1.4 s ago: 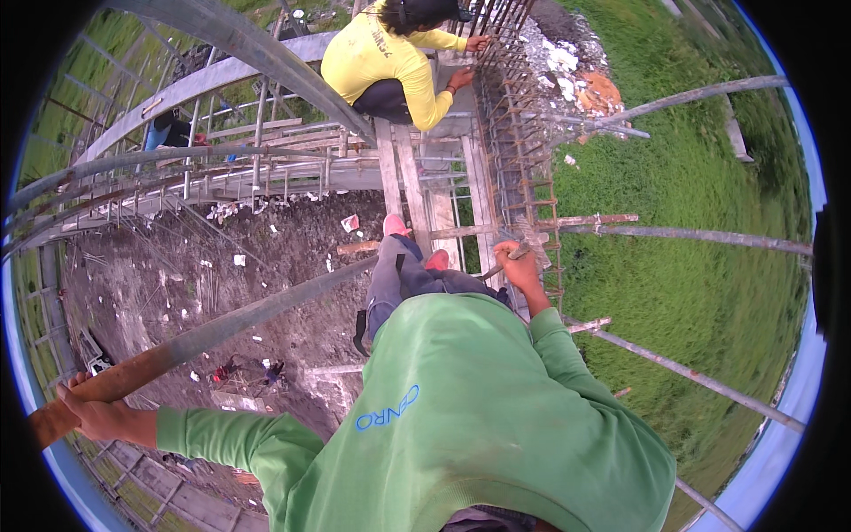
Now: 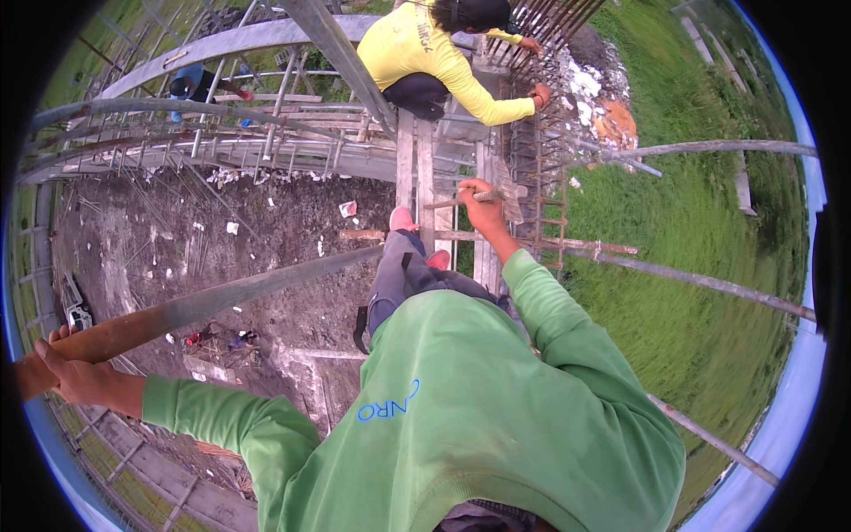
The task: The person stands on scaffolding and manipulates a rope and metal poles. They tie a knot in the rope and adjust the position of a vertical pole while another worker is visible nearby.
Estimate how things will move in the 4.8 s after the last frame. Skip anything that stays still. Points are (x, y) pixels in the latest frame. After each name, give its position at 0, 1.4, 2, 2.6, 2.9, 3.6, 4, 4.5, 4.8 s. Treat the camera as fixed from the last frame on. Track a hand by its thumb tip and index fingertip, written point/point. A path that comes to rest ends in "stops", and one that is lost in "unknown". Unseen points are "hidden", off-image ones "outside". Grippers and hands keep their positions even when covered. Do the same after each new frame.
short bent metal rod tool: (465, 199) (456, 211) (454, 210) (449, 210) stops
right hand: (463, 190)/(461, 187) (454, 212)/(453, 207) (452, 212)/(451, 207) (444, 213)/(447, 208) (442, 218)/(445, 213) (445, 217)/(447, 212) stops

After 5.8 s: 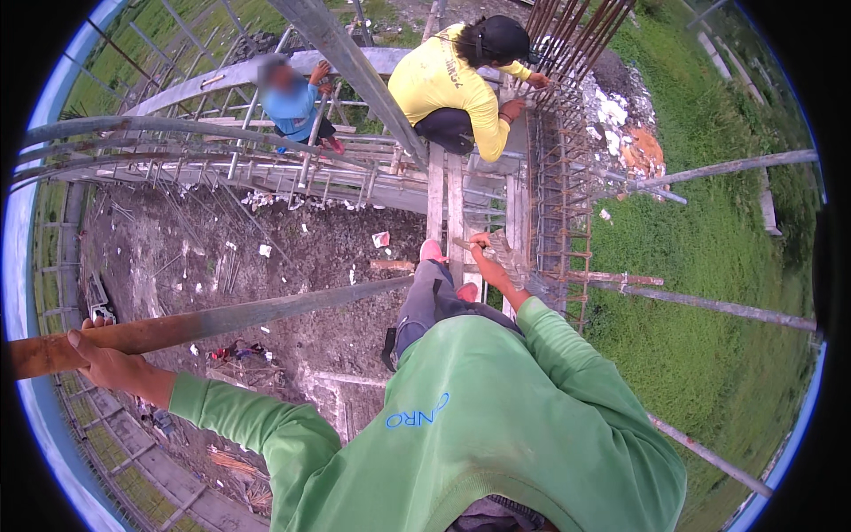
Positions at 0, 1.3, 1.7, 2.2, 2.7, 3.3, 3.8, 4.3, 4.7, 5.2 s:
short bent metal rod tool: (472, 245) (479, 238) (475, 236) (474, 243) (480, 245) (484, 244) (479, 246) (486, 243) (492, 243) (492, 246)
left hand: (73, 329)/(80, 328) (76, 327)/(84, 328) (75, 327)/(84, 327) (72, 346)/(80, 326) (76, 347)/(77, 361) unknown
right hand: (474, 245)/(470, 240) (473, 239)/(472, 235) (469, 239)/(467, 234) (471, 240)/(471, 235) (475, 241)/(476, 236) (478, 241)/(478, 238) (477, 245)/(476, 241) (481, 240)/(481, 236) (490, 237)/(489, 234) (488, 239)/(488, 235)

